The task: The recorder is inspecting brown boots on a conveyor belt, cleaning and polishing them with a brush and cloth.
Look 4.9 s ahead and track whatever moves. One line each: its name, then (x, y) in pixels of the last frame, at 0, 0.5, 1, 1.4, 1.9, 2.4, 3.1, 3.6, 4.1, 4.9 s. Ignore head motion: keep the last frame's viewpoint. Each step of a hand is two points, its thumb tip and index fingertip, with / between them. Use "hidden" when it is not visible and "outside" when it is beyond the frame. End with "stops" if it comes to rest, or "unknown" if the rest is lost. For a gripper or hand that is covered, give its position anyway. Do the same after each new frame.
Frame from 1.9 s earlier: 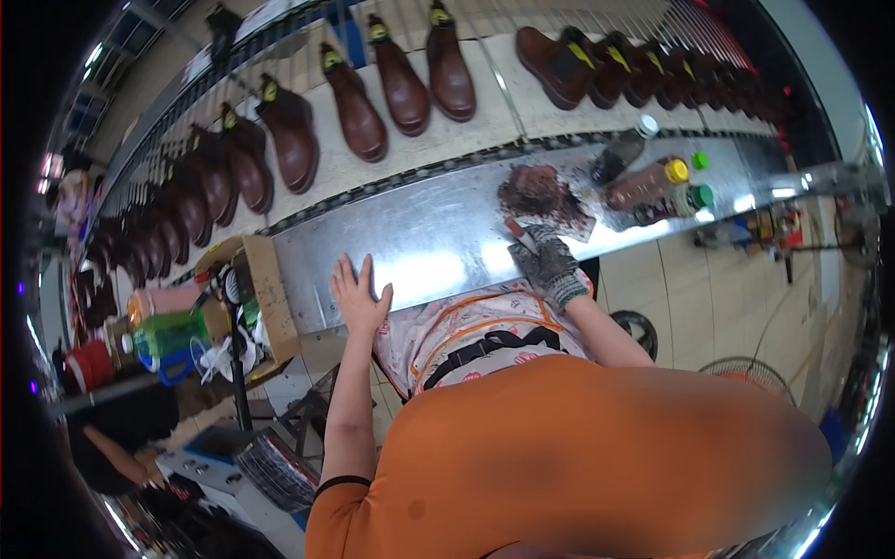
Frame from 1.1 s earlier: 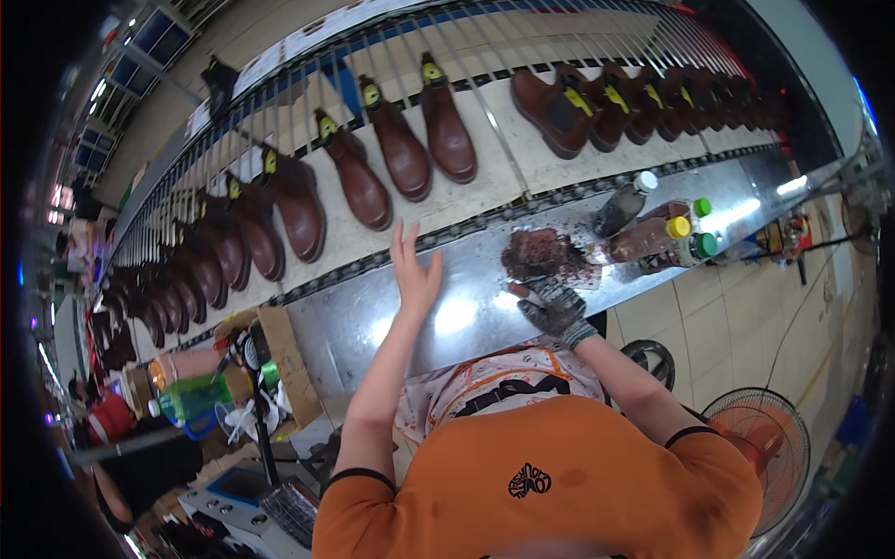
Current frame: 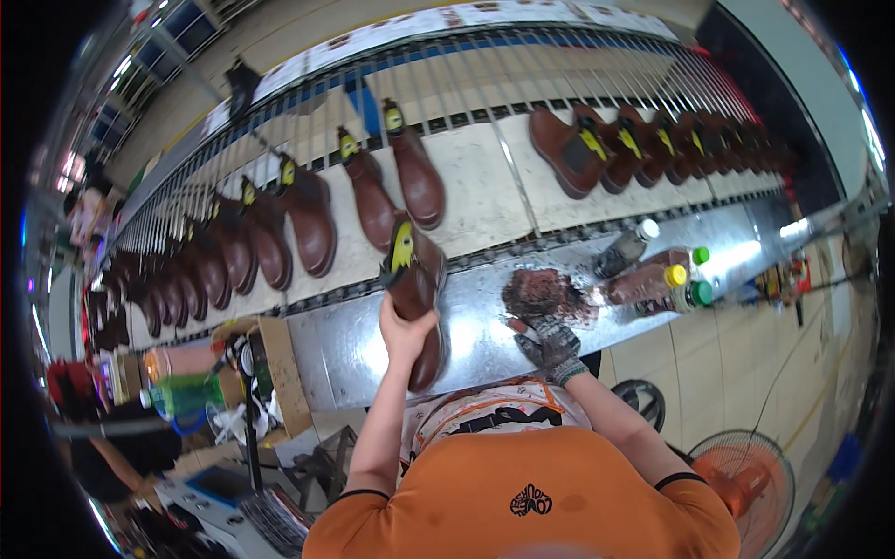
brown leather ankle boot: (417, 296) (389, 376) (389, 376) (389, 376) (401, 347) (400, 348) (406, 351) (404, 355) (401, 357) (378, 346)
syringe of brown liquid: (522, 330) (519, 323) (557, 325) (559, 323) (560, 327) (558, 325) (518, 315) (449, 334) (439, 336) (412, 325)
left hand: (433, 312)/(406, 283) (230, 429)/(178, 402) (186, 544)/(178, 535) (304, 300)/(309, 280) (339, 267)/(376, 264) (341, 274)/(378, 303) (349, 358)/(381, 370) (349, 360)/(379, 370) (347, 358)/(379, 367) (303, 323)/(339, 343)
right hand: (522, 337)/(525, 324) (517, 335)/(512, 314) (547, 347)/(564, 320) (553, 351)/(571, 319) (554, 351)/(570, 315) (544, 357)/(564, 322) (543, 358)/(535, 343) (481, 392)/(467, 364) (473, 385)/(460, 364) (444, 364)/(435, 347)

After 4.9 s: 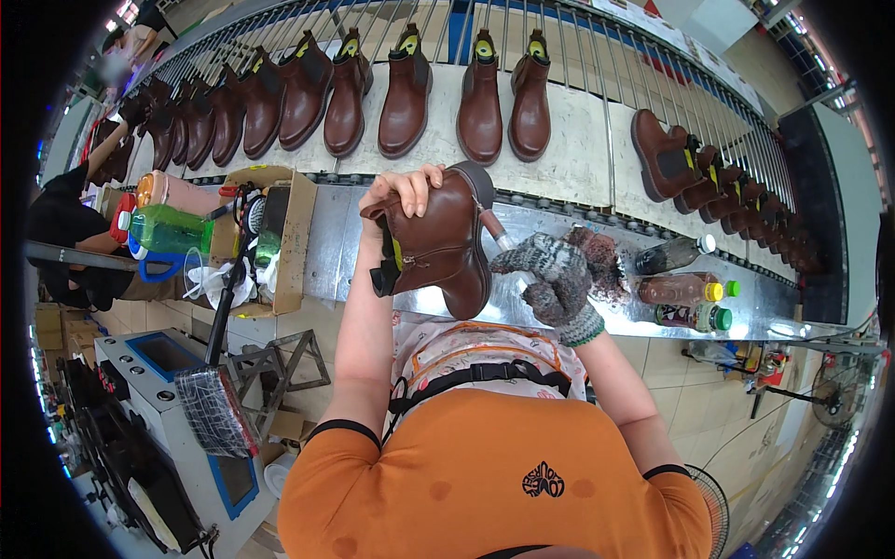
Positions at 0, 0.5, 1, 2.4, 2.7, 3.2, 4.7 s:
brown leather ankle boot: (441, 240) (414, 228) (406, 228) (433, 234) (437, 247) (472, 271) (493, 239)
syringe of brown liquid: (496, 231) (468, 239) (468, 256) (536, 278) (538, 271) (529, 281) (609, 300)
left hand: (379, 179)/(406, 218) (343, 167)/(372, 201) (328, 172)/(355, 197) (379, 195)/(355, 182) (392, 231)/(356, 221) (452, 315)/(422, 286) (475, 260)/(477, 253)
right hand: (518, 283)/(506, 264) (487, 277)/(471, 268) (496, 275)/(481, 278) (557, 276)/(536, 282) (565, 269)/(537, 275) (550, 282)/(526, 290) (602, 333)/(613, 298)

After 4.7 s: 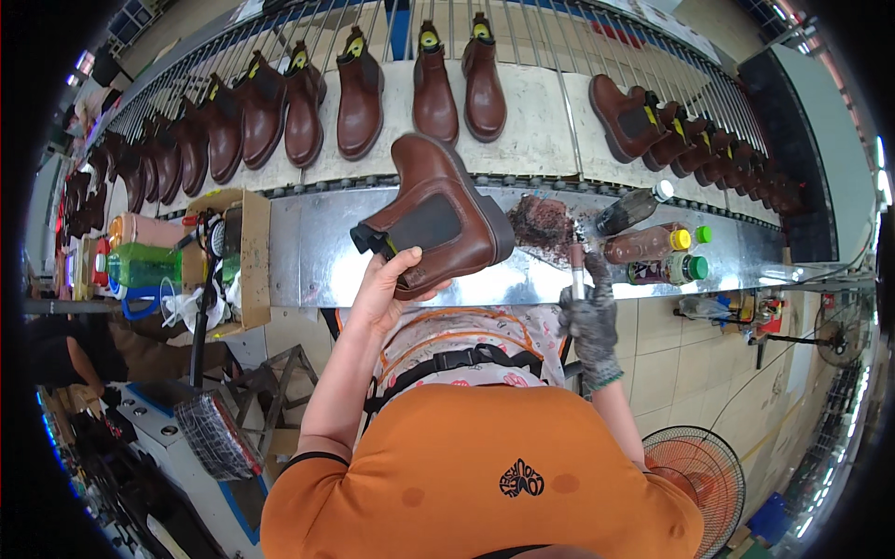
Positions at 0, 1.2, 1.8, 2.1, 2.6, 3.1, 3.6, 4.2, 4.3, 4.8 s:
brown leather ankle boot: (439, 221) (551, 103) stops
brown leather ankle boot: (482, 85) (481, 89) (420, 222) (410, 244) (410, 250) (409, 261) (406, 257) (407, 257) (406, 255) (368, 225)
syringe of brown liquid: (576, 267) (537, 284) (541, 265) (549, 270) (562, 278) (555, 264) (515, 240) (475, 234) (474, 234) (430, 241)
left hand: (418, 245)/(426, 238) (494, 88)/(457, 72) (430, 233)/(407, 205) (368, 216)/(377, 193) (377, 141)/(414, 190) (323, 276)/(380, 276) (310, 268)/(375, 270) (297, 267)/(374, 270) (294, 265)/(371, 268) (257, 197)/(317, 208)
right hand: (573, 303)/(581, 265) (525, 296)/(537, 266) (526, 287)/(536, 262) (533, 289)/(557, 264) (544, 297)/(567, 271) (548, 294)/(554, 279) (534, 291)/(530, 267) (497, 308)/(493, 267) (497, 304)/(493, 266) (450, 279)/(443, 271)

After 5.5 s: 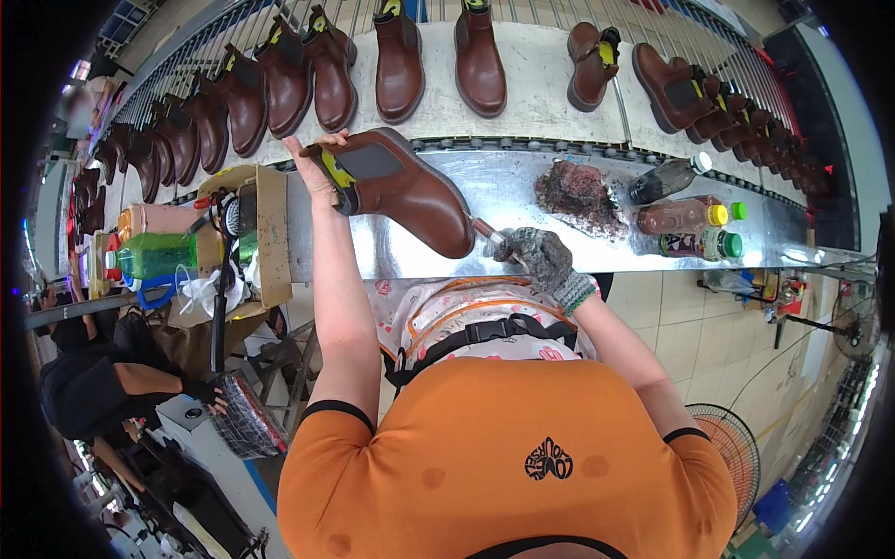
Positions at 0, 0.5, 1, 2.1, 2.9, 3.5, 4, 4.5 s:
brown leather ankle boot: (399, 189) (409, 188) (425, 204) (457, 224) (463, 211) (531, 88) (561, 69) (561, 69)
syringe of brown liquid: (488, 232) (505, 241) (531, 221) (514, 241) (545, 270) (589, 239) (581, 248) (582, 251)
left hand: (279, 141)/(330, 144) (324, 125)/(337, 122) (362, 185)/(333, 177) (452, 285)/(436, 251) (458, 245)/(451, 230) (516, 119)/(505, 95) (539, 38)/(512, 20) (512, 70)/(469, 48)
right hand: (513, 247)/(500, 257) (524, 243)/(514, 252) (537, 231)/(529, 230) (536, 246)/(524, 243) (577, 317)/(560, 307) (571, 252)/(575, 243) (563, 261)/(571, 252) (563, 259)/(570, 249)

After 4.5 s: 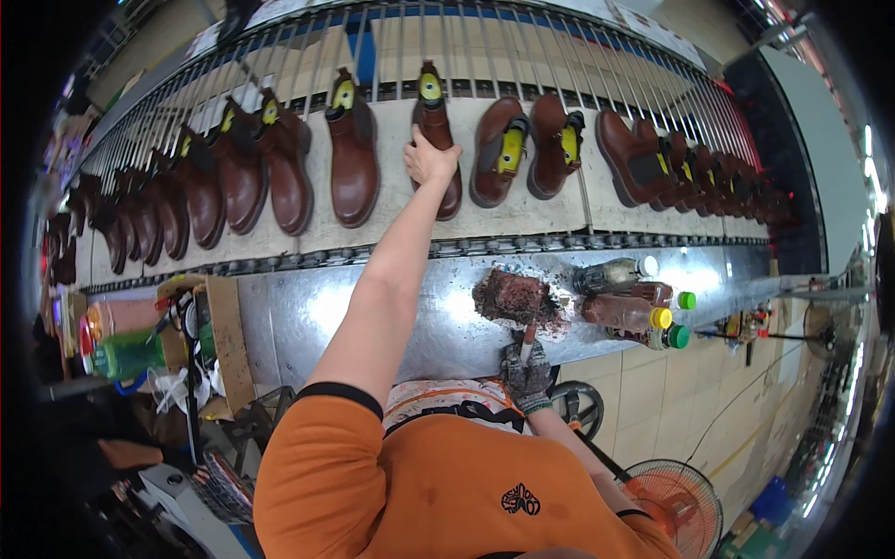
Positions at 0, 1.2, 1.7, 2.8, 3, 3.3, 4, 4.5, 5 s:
brown leather ankle boot: (436, 140) (343, 399) (363, 400) (368, 384) (368, 386) (360, 379) (321, 334) (318, 324) (324, 323)
syringe of brown liquid: (529, 341) (547, 330) (533, 322) (436, 358) (433, 358) (427, 351) (381, 328) (392, 339) (435, 358)
left hand: (459, 150)/(414, 126) (371, 214)/(401, 243) (308, 368)/(334, 373) (310, 386)/(340, 384) (311, 387)/(342, 385) (296, 368)/(331, 373) (237, 292)/(272, 319) (230, 284)/(260, 308) (234, 259)/(266, 275)
right hand: (509, 351)/(517, 338) (544, 346)/(562, 318) (513, 359)/(538, 327) (462, 418)/(452, 389) (462, 417)/(450, 387) (456, 397)/(444, 383) (406, 358)/(390, 356) (421, 353)/(410, 358) (454, 360)/(443, 355)

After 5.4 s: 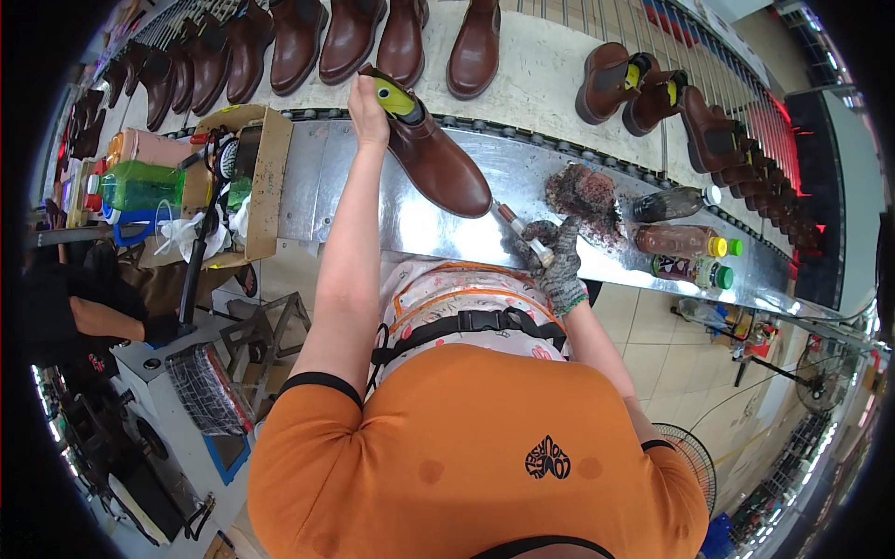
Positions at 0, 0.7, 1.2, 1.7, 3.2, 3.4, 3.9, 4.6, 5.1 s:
brown leather ankle boot: (431, 154) (437, 181) (465, 206) (489, 201) (556, 51) (569, 65) stops
brown leather ankle boot: (474, 49) (474, 49) (474, 49) (474, 49) (474, 49) (474, 49) (506, 40) (445, 189) (437, 191)
syringe of brown liquid: (522, 231) (542, 213) (529, 225) (546, 267) (568, 241) (573, 243) (573, 259) (589, 244) (603, 231)
left hand: (361, 72)/(383, 72) (396, 165)/(354, 149) (437, 244)/(407, 212) (480, 247)/(464, 228) (570, 69)/(549, 60) (581, 58)/(558, 24) (519, 51)/(487, 27) (465, 197)/(432, 161) (438, 79)/(467, 113)
right hand: (578, 220)/(528, 228) (575, 208)/(541, 213) (555, 229)/(527, 242) (571, 287)/(551, 291) (557, 251)/(559, 244) (555, 254)/(562, 244) (554, 264)/(556, 256) (567, 249)/(567, 244) (583, 255)/(580, 253)

